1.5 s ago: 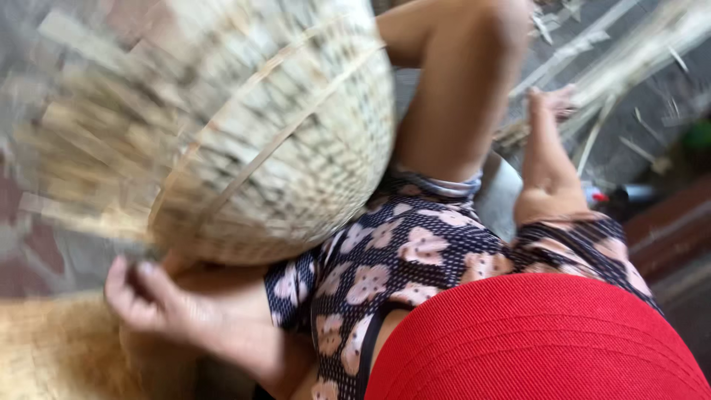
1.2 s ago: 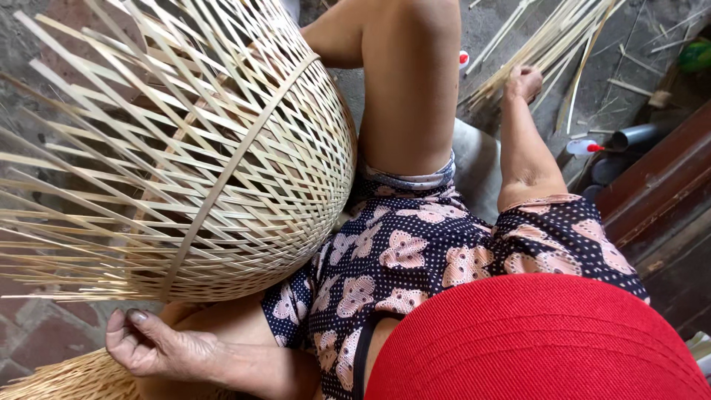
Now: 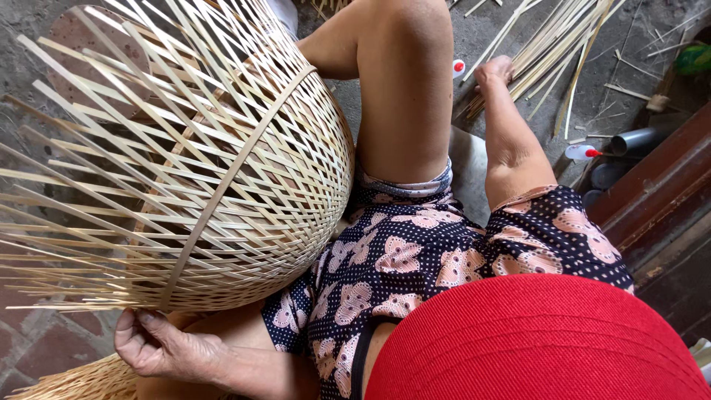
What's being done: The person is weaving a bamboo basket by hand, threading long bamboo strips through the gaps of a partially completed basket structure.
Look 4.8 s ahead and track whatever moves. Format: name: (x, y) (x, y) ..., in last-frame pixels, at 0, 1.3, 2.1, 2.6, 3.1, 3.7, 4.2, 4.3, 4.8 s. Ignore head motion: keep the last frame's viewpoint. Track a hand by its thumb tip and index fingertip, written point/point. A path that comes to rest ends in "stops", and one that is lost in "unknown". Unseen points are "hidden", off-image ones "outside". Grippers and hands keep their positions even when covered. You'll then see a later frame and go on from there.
partially woven bamboo basket: (206, 167) (224, 234) (215, 242) (227, 206) (220, 218) (209, 235) (217, 224) (214, 218) (213, 227)
long thin bamboo strip: hidden (268, 94) (200, 171) (201, 147) (191, 168) (167, 197) (178, 144) (169, 130) (171, 134)
left hand: (140, 315)/(133, 309) (174, 222)/(123, 234) (188, 224)/(142, 250) (186, 215)/(135, 228) (187, 222)/(140, 250) (184, 225)/(92, 287) (202, 200)/(152, 210) (204, 195)/(161, 200) (198, 207)/(163, 213)
right hand: (485, 67)/(503, 52) (297, 86)/(294, 90) (202, 184)/(188, 195) (256, 105)/(237, 104) (236, 124)/(226, 124) (186, 158)/(179, 160) (215, 100)/(204, 90) (193, 110)/(171, 94) (152, 191)/(110, 173)

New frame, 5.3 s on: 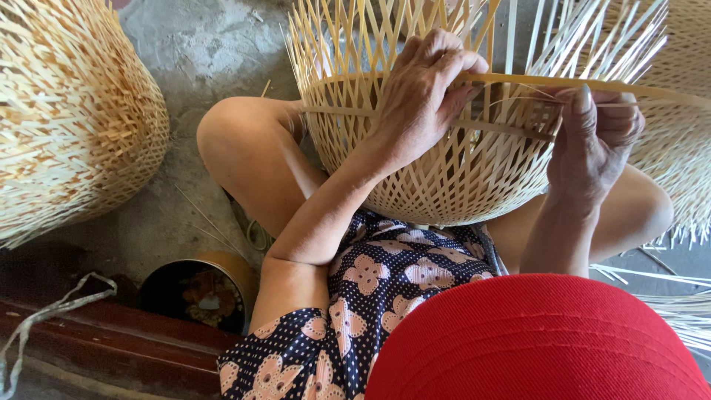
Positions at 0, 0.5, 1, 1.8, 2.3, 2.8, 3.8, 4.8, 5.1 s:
partially woven bamboo basket: (444, 113) (450, 113) (453, 111) (445, 114) (444, 115) (446, 114) (443, 116) (458, 131) (451, 124)
long thin bamboo strip: (578, 83) (594, 75) (617, 75) (611, 77) (607, 79) (607, 79) (583, 103) (536, 111) (531, 106)
left hand: (472, 89)/(476, 67) (473, 97)/(475, 70) (471, 93)/(483, 73) (473, 94)/(480, 73) (471, 96)/(483, 76) (472, 95)/(484, 75) (471, 98)/(480, 78) (488, 135)/(479, 93) (489, 137)/(479, 87)
right hand: (571, 101)/(569, 106) (533, 112)/(554, 83) (567, 88)/(576, 82) (603, 63)/(615, 69) (577, 56)/(602, 40) (525, 79)/(546, 82) (595, 111)/(604, 106) (533, 105)/(546, 106) (534, 104)/(549, 106)

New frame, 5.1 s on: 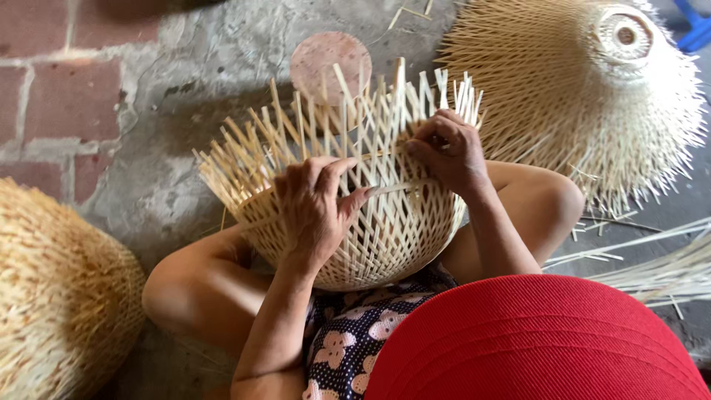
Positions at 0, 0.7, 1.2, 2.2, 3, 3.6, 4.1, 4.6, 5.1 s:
partially woven bamboo basket: (347, 189) (359, 181) (356, 184) (354, 187) (356, 186) (353, 188) stops
long thin bamboo strip: (400, 150) (453, 121) (452, 126) (431, 137) (440, 136) (416, 146) (408, 146) (406, 146) (397, 150)
left hand: (375, 190)/(348, 158) (374, 190)/(347, 159) (376, 192)/(348, 161) (373, 194)/(345, 162) (379, 192)/(368, 160) stops
right hand: (409, 144)/(421, 140) (457, 127)/(460, 115) (413, 125)/(416, 129) (438, 136)/(448, 129) (437, 139)/(447, 123) (417, 134)/(421, 128) (400, 142)/(409, 124) (395, 143)/(395, 133) (391, 143)/(390, 126)

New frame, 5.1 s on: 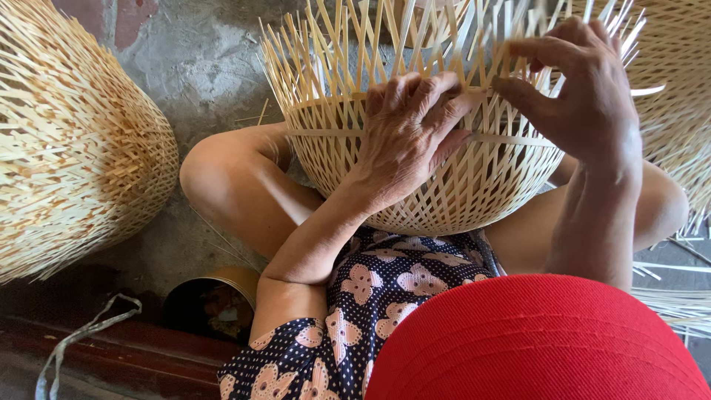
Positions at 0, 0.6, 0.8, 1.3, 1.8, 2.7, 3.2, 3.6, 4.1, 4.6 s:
partially woven bamboo basket: (431, 120) (430, 119) (432, 117) (437, 111) (430, 109) (423, 110) (424, 108) (429, 106) (430, 106) (430, 112)
long thin bamboo strip: (511, 91) (506, 89) (506, 85) (507, 81) (487, 76) (469, 77) (475, 75) (481, 74) (474, 74) (479, 80)
left hand: (468, 136)/(474, 94) (471, 130)/(478, 87) (472, 131)/(481, 92) (482, 127)/(488, 92) (459, 130)/(468, 104) (469, 132)/(488, 118) (477, 131)/(494, 113) (471, 130)/(493, 113) (471, 122)/(485, 101) (471, 122)/(482, 98)
right hand: (505, 81)/(514, 58) (496, 78)/(506, 51) (494, 71)/(496, 46) (480, 62)/(488, 39) (475, 65)/(494, 8) (464, 59)/(472, 30) (453, 56)/(455, 34) (465, 51)/(488, 19) (452, 56)/(449, 31) (443, 69)/(448, 20)

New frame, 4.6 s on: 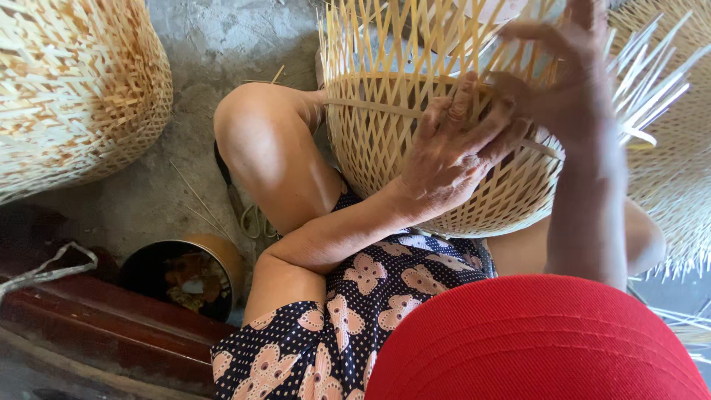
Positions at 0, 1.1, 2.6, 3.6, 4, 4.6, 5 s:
partially woven bamboo basket: (471, 120) (487, 128) (481, 139) (446, 135) (460, 135) (467, 136) (489, 130)
long thin bamboo strip: (528, 100) (598, 102) (627, 117) (535, 125) (520, 126) (569, 116) (590, 132)
left hand: (500, 139)/(521, 118) (433, 122)/(416, 63) (487, 138)/(495, 56) (321, 93)/(304, 79) (333, 64)/(326, 55) (474, 158)/(480, 102) (487, 156)/(502, 106)
right hand: (502, 80)/(525, 35) (606, 159)/(582, 120) (588, 177)/(571, 131) (594, 144)/(572, 119) (600, 148)/(589, 129) (598, 152)/(606, 135) (561, 138)/(586, 119)

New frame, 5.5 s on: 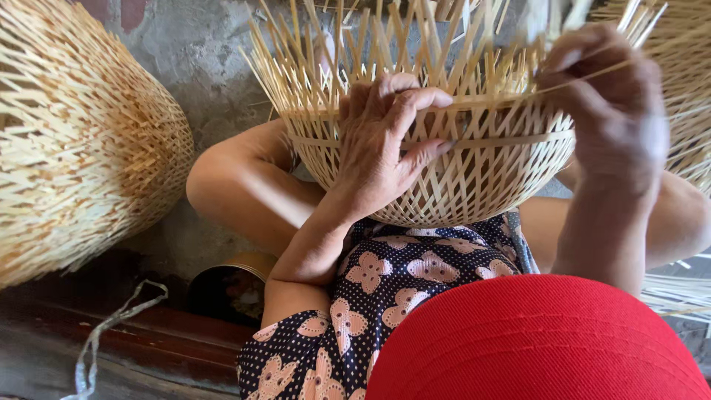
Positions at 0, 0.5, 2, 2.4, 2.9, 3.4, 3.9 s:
long thin bamboo strip: (544, 93) (543, 97) (532, 97) (545, 128) (551, 106) (523, 119) (561, 54)
left hand: (448, 144)/(440, 97) (451, 146)/(438, 97) (460, 145)/(442, 94) (461, 146)/(444, 102) (464, 135)/(439, 101) (452, 110)/(437, 96) (442, 116)/(443, 95)
right hand: (517, 97)/(530, 77) (510, 90)/(519, 73) (465, 100)/(486, 72) (486, 86)/(517, 75) (446, 129)/(459, 88) (465, 108)/(478, 83) (554, 84)/(569, 56)

